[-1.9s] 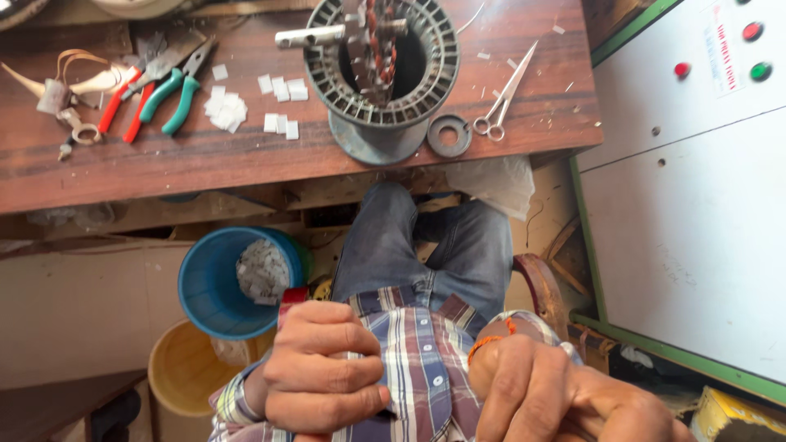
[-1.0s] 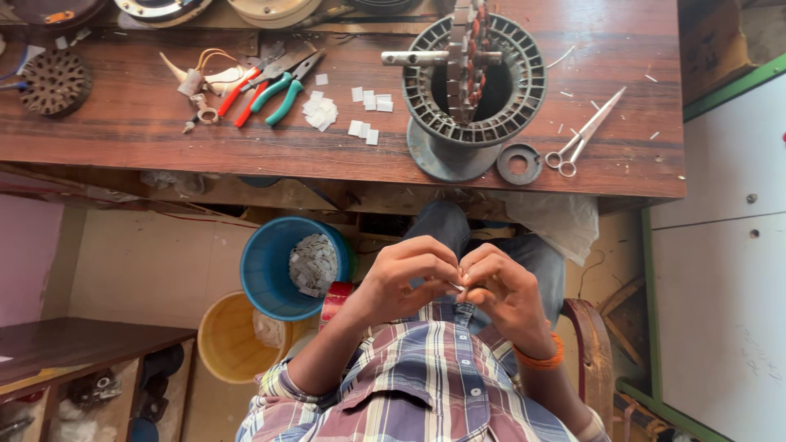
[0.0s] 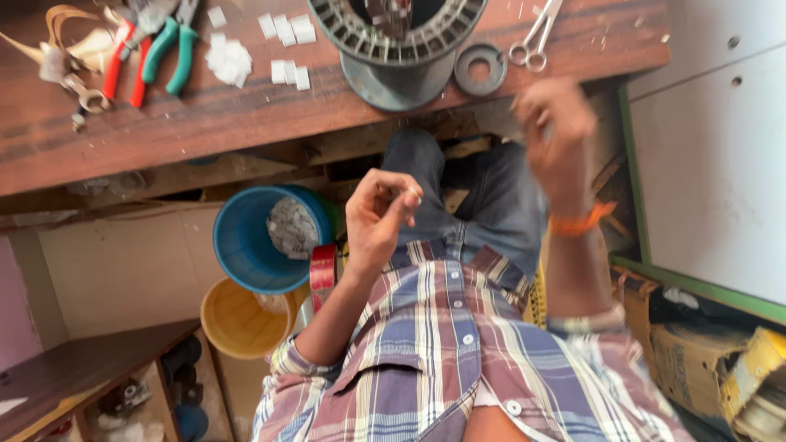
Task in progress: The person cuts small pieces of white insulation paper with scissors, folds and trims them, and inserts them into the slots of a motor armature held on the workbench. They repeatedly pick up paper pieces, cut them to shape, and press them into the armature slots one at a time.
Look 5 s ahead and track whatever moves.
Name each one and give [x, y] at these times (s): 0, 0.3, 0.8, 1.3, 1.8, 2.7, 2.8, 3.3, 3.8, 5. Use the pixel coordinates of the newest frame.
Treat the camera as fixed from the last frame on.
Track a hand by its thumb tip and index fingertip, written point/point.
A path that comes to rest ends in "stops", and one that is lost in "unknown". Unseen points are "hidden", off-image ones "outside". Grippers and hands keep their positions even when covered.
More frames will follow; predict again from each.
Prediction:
steel scissors: [549, 12] [564, 66] [586, 142] [427, 224] [417, 213] [405, 204] [404, 203] [404, 202] [404, 202] [414, 207]
small white insulation paper piece: [415, 196] [420, 199] [434, 172] [406, 174] [404, 179] [394, 168] [394, 167] [393, 166] [393, 167] [399, 174]
left hand: [413, 192]/[406, 189] [416, 197]/[413, 190] [426, 170]/[424, 158] [398, 173]/[390, 158] [392, 177]/[405, 167] [383, 168]/[393, 154] [382, 168]/[393, 153] [383, 167]/[392, 152] [383, 167]/[392, 151] [387, 173]/[399, 162]
right hand: [523, 101]/[523, 108] [536, 78]/[541, 82] [521, 175]/[528, 166] [462, 298]/[421, 272] [449, 298]/[415, 269] [430, 285]/[400, 249] [429, 285]/[401, 249] [433, 284]/[401, 250] [432, 284]/[402, 248] [442, 285]/[413, 254]

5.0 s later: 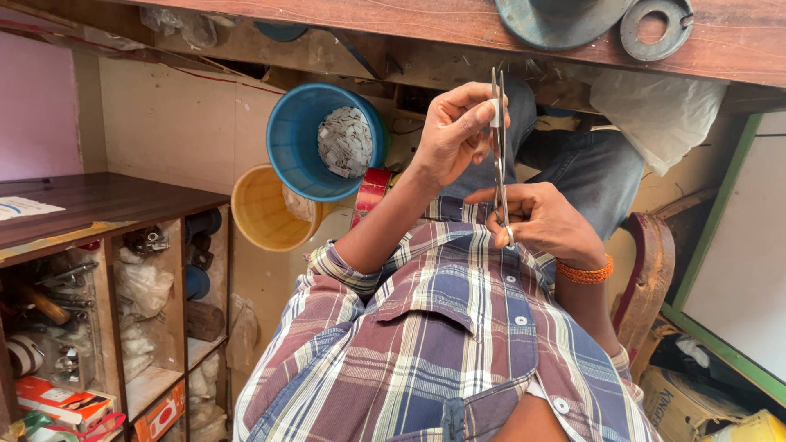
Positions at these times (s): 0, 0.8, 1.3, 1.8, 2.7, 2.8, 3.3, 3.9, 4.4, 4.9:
steel scissors: [500, 155] [494, 166] [500, 169] [519, 166] [616, 164] [619, 166] [616, 157] [612, 158] [540, 153] [497, 198]
small white insulation paper piece: [495, 113] [486, 129] [490, 132] [512, 117] hidden hidden hidden [539, 164] [513, 140] [490, 148]
left hand: [484, 107]/[500, 100] [474, 117]/[486, 117] [480, 123]/[492, 122] [501, 106]/[510, 106] [522, 179]/[535, 170] [522, 177]/[537, 171] [526, 176]/[543, 140] [530, 178]/[539, 161] [513, 140]/[524, 80] [488, 147]/[502, 138]
right hand: [491, 246]/[469, 204] [493, 251]/[476, 216] [499, 251]/[486, 221] [515, 249]/[506, 228] [531, 176]/[538, 161] [533, 175]/[541, 160] [533, 175]/[546, 159] [526, 165]/[551, 150] [491, 228]/[483, 187] [499, 286]/[467, 238]

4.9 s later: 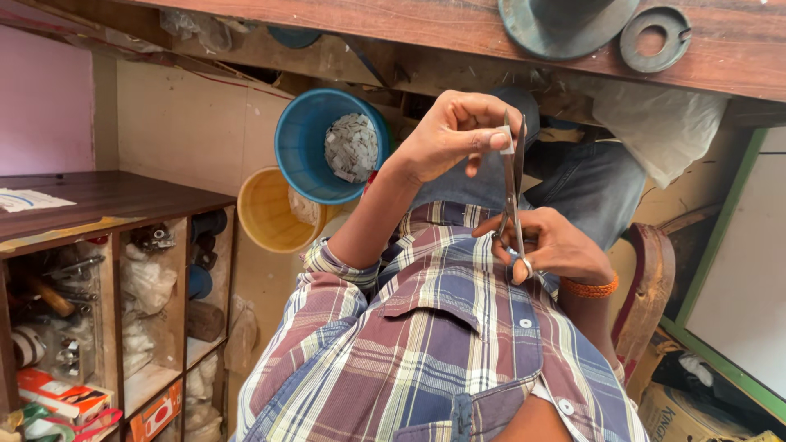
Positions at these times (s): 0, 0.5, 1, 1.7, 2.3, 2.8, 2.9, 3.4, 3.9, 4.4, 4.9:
steel scissors: [512, 190] [502, 184] [497, 186] [509, 185] [518, 186] [781, 76] [785, 44] [785, 10] stops
small white insulation paper piece: [506, 140] [490, 132] [483, 139] [489, 145] [494, 144] [491, 108] [502, 116] [545, 144] [519, 161] [525, 140] [549, 156]
left hand: [505, 138]/[518, 131] [489, 132]/[496, 123] [481, 140]/[487, 131] [485, 145]/[495, 137] [493, 141]/[494, 135] [486, 115]/[484, 81] [496, 122]/[495, 92] [532, 145]/[536, 135] [514, 164]/[513, 152] [521, 146]/[510, 143] [534, 174]/[549, 148]
right hand: [512, 282]/[478, 236] [497, 270]/[475, 230] [497, 271]/[477, 235] [520, 266]/[507, 243] [523, 262]/[518, 250] [760, 110]/[784, 99] [761, 70]/[780, 63] [546, 143]/[553, 134] [526, 165]/[530, 157] [530, 143]/[537, 134] [551, 146]/[556, 148]

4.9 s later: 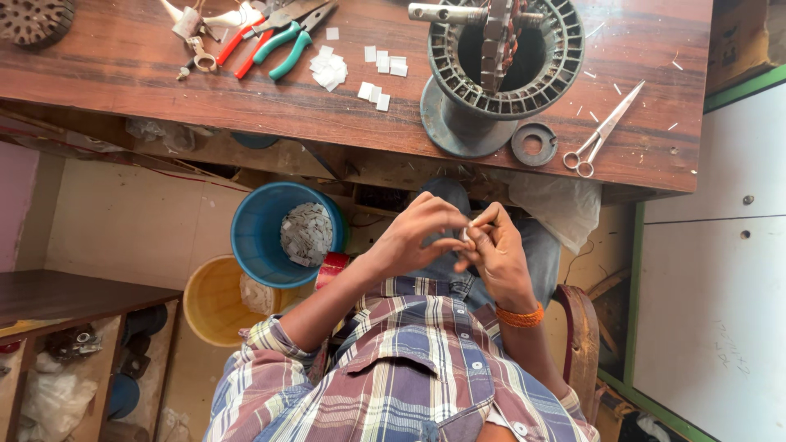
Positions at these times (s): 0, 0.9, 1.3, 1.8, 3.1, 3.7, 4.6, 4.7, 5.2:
small white insulation paper piece: [468, 233] [470, 235] [519, 119] hidden hidden hidden hidden hidden hidden
slotted motor armature with copper windings and shaft: [499, 27] [499, 27] [499, 27] [489, 57] [483, 29] [478, 19] outside outside [473, 22]
left hand: [457, 248]/[464, 227] [471, 241]/[459, 236] [491, 113]/[458, 65] [493, 79]/[484, 28] [496, 71]/[479, 7] [492, 69]/outside [515, 64]/outside [510, 63]/outside [496, 70]/[481, 12]
right hand: [470, 226]/[474, 227] [476, 238]/[481, 237] [524, 124]/[538, 133] [552, 37]/[576, 25] [521, 15]/[532, 12] [524, 12]/[527, 5] [566, 21]/[571, 19] [564, 24]/[567, 18] [556, 65]/[551, 53]

